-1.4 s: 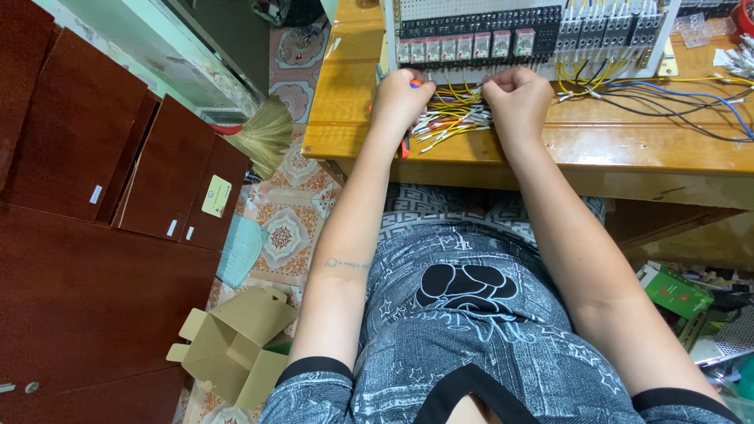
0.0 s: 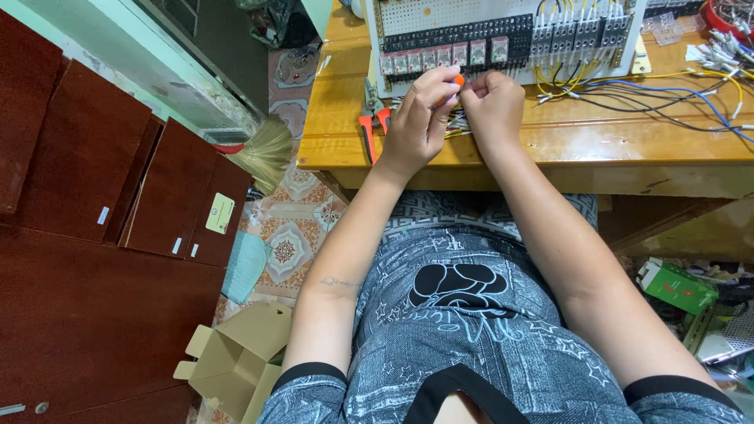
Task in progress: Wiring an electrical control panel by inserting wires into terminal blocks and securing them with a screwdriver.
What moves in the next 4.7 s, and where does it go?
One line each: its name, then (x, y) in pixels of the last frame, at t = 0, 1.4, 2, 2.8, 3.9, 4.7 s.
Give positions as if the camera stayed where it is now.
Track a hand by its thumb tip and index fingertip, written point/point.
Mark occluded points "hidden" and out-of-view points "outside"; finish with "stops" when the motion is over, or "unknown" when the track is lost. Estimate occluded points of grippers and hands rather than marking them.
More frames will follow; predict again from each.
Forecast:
left hand: (451, 103)/(454, 86) (478, 78)/(466, 50) (477, 70)/(470, 41) (477, 98)/(482, 73) (481, 82)/(504, 23) (478, 75)/(497, 27)
right hand: (469, 91)/(468, 94) (471, 80)/(473, 95) (471, 69)/(477, 97) (470, 82)/(476, 94) (475, 72)/(474, 86) (473, 76)/(478, 103)

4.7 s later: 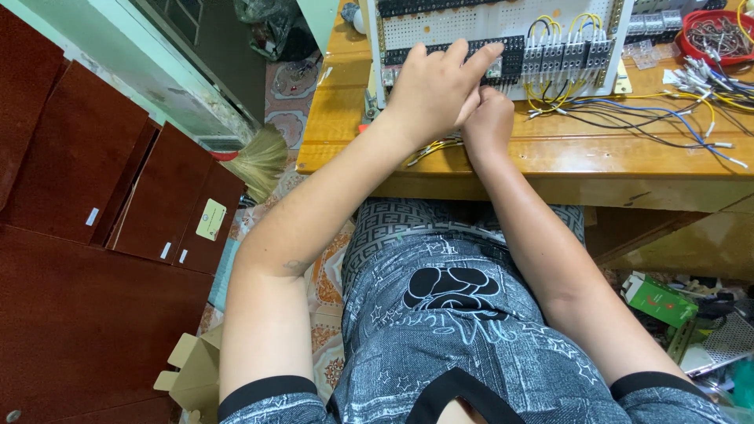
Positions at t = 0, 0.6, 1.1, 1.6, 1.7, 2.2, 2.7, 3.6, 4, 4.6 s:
left hand: (478, 89)/(497, 45) (475, 79)/(468, 39) (477, 85)/(477, 46) (485, 81)/(483, 47) (484, 81)/(483, 47) (488, 94)/(492, 54) (477, 88)/(492, 56) (487, 75)/(480, 64) (498, 85)/(506, 43) (481, 83)/(483, 60)
right hand: (471, 91)/(475, 117) (469, 78)/(469, 112) (473, 77)/(478, 114) (478, 76)/(475, 113) (478, 77)/(477, 114) (480, 80)/(475, 106) (479, 79)/(475, 104) (478, 80)/(475, 103) (476, 83)/(474, 105) (474, 86)/(474, 106)

